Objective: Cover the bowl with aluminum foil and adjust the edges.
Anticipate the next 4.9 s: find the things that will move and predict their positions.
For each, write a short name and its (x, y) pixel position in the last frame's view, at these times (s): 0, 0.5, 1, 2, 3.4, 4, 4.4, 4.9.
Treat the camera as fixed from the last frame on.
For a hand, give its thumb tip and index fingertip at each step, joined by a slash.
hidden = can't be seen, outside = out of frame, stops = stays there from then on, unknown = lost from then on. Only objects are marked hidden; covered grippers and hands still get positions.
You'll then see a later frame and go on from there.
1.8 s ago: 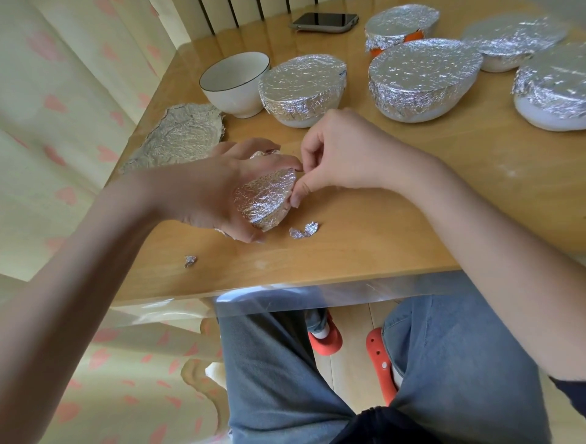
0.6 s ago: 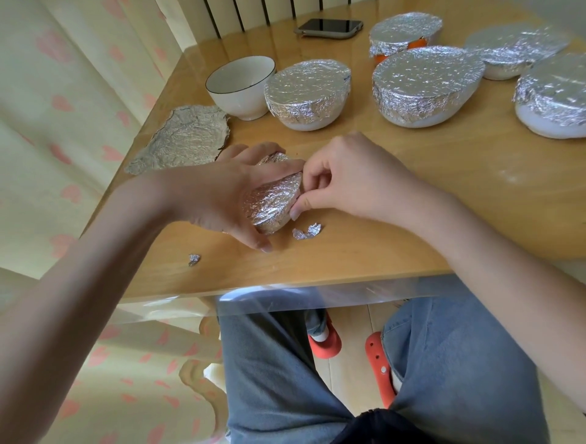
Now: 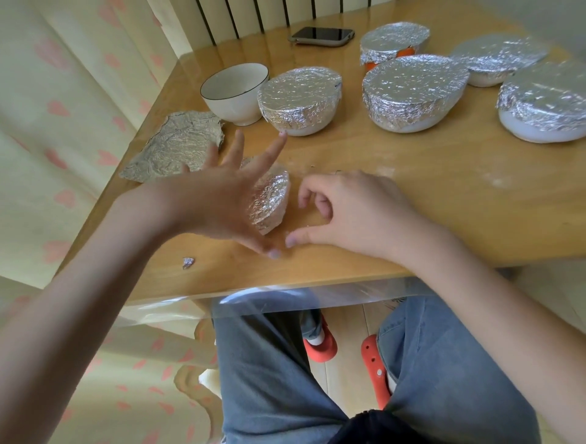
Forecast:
small foil-covered bowl: (255, 197) (252, 198) (251, 190) (251, 192) (247, 195) (259, 186) (262, 188) (259, 192)
left hand: (283, 259)/(290, 132) (272, 268)/(307, 159) (298, 244)/(281, 126) (288, 244)/(278, 143) (181, 143)/(229, 151) (172, 154)/(194, 153) (288, 234)/(309, 142) (263, 237)/(306, 164)
right hand: (279, 240)/(303, 208) (267, 223)/(298, 216) (287, 197)/(315, 187) (280, 194)/(305, 188) (268, 122)/(245, 155) (321, 112)/(288, 130) (285, 212)/(301, 179) (282, 197)/(301, 174)

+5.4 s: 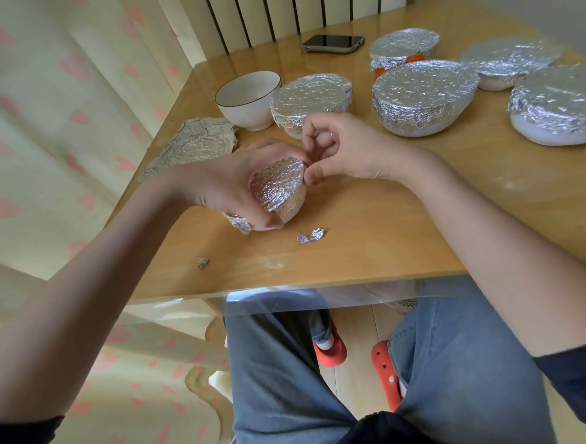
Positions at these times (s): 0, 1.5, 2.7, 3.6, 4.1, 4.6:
left hand: (280, 230)/(316, 162) (265, 236)/(315, 154) (265, 235)/(314, 155) (300, 234)/(298, 141) (272, 244)/(317, 155) (274, 237)/(317, 154)
right hand: (298, 186)/(309, 155) (280, 210)/(314, 205) (299, 196)/(317, 177) (308, 188)/(334, 178) (280, 217)/(314, 201) (289, 219)/(320, 196)

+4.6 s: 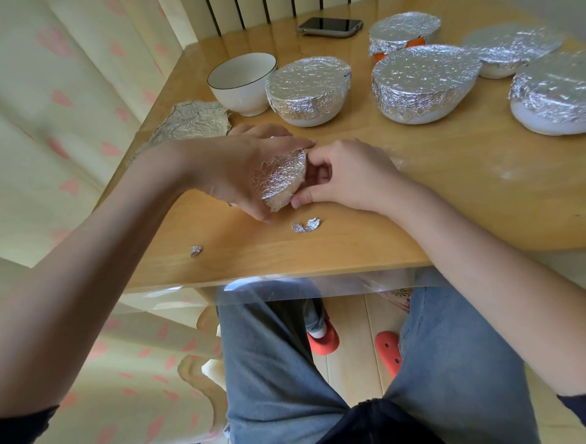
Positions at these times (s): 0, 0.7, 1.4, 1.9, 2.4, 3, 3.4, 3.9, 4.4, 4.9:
small foil-covered bowl: (269, 174) (266, 173) (261, 177) (260, 175) (255, 175) (320, 136) (367, 134) stops
white bowl with dark rim: (241, 84) (241, 84) (241, 84) (241, 84) (241, 84) (241, 84) (241, 84) (241, 84) (238, 78) (245, 141)
left hand: (270, 225)/(315, 139) (270, 218)/(310, 136) (286, 231)/(298, 131) (272, 233)/(299, 133) (261, 164)/(238, 84) (246, 115)/(304, 111) (294, 106)/(346, 107) (206, 87)/(212, 98) (233, 89)/(237, 94) (215, 156)/(223, 156)
right hand: (286, 206)/(317, 183) (341, 199)/(325, 179) (326, 200)/(315, 164) (280, 211)/(297, 196) (322, 156)/(326, 158) (371, 81)/(335, 100) (422, 90)/(390, 100) (278, 31)/(264, 17) (249, 40)/(254, 25) (256, 97)/(262, 82)

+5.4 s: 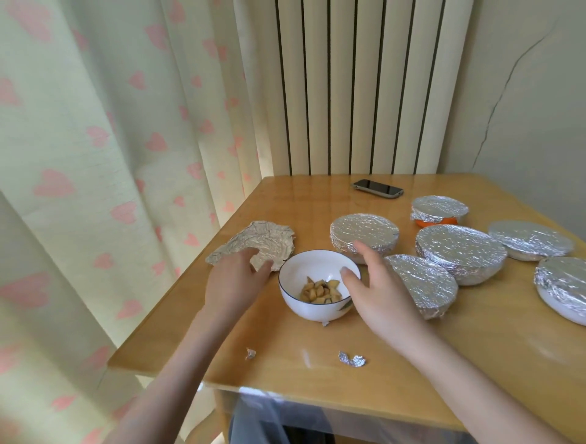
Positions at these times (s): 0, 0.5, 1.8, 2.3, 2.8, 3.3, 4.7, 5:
white bowl with dark rim: (319, 285) (319, 282) hidden hidden (270, 300) (271, 298) (277, 309) (272, 310)
crinkled aluminum foil sheet: (257, 243) (250, 219) (277, 292) (279, 292) (286, 295) (277, 296) (283, 306) (280, 306)
left hand: (270, 257)/(257, 248) (206, 213)/(219, 218) (220, 264)/(228, 268) (277, 315)/(249, 223) (281, 334)/(259, 246) (262, 235)/(276, 247) (246, 252)/(269, 266) (264, 316)/(263, 248)
right hand: (343, 264)/(352, 233) (351, 236)/(352, 214) (300, 252)/(306, 235) (266, 242)/(267, 219) (276, 257)/(278, 247) (298, 250)/(288, 260) (294, 246)/(298, 264) (300, 239)/(295, 258)

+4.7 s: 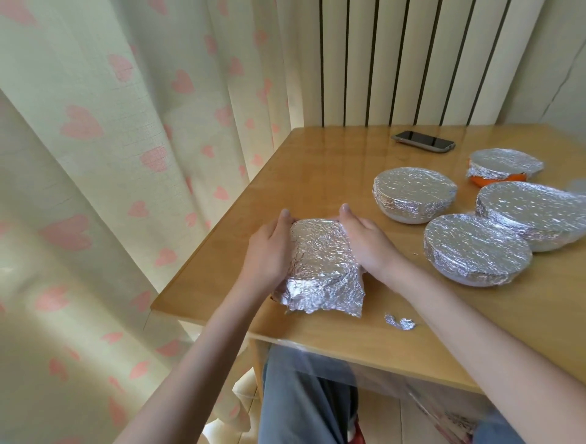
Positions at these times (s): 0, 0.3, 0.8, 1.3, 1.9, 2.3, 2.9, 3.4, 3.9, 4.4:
white bowl with dark rim: (319, 265) (317, 267) (321, 266) (320, 270) (323, 268) (316, 248) (318, 248) (322, 248) (319, 249) (314, 254)
crinkled aluminum foil sheet: (320, 264) (319, 264) (324, 262) (320, 264) (322, 263) (315, 241) (317, 244) (322, 244) (319, 245) (311, 248)
left hand: (286, 204)/(309, 221) (314, 273)/(305, 201) (342, 298)/(299, 201) (298, 202)/(289, 186) (307, 212)/(309, 205) (336, 288)/(277, 206) (295, 185)/(303, 185) (287, 190)/(302, 215) (302, 178)/(318, 199) (275, 174)/(301, 184)
right hand: (340, 199)/(339, 220) (349, 191)/(339, 214) (344, 215)/(333, 226) (356, 221)/(365, 199) (379, 225)/(378, 220) (358, 202)/(344, 210) (358, 195)/(343, 208) (371, 196)/(337, 211) (334, 177)/(325, 216) (365, 195)/(366, 190)

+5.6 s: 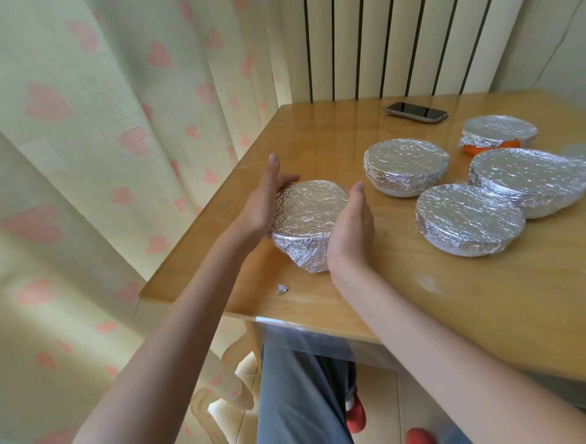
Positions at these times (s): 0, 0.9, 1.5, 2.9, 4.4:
crinkled aluminum foil sheet: (309, 220) (318, 228) (307, 225) (303, 215) (308, 213)
left hand: (274, 153)/(303, 176) (346, 249)/(356, 202) (365, 222)/(346, 181) (242, 189)/(284, 199) (234, 156)/(267, 170)
right hand: (360, 181)/(332, 187) (354, 224)/(354, 218) (367, 214)/(357, 195) (340, 147)/(323, 176) (376, 166)/(345, 171)

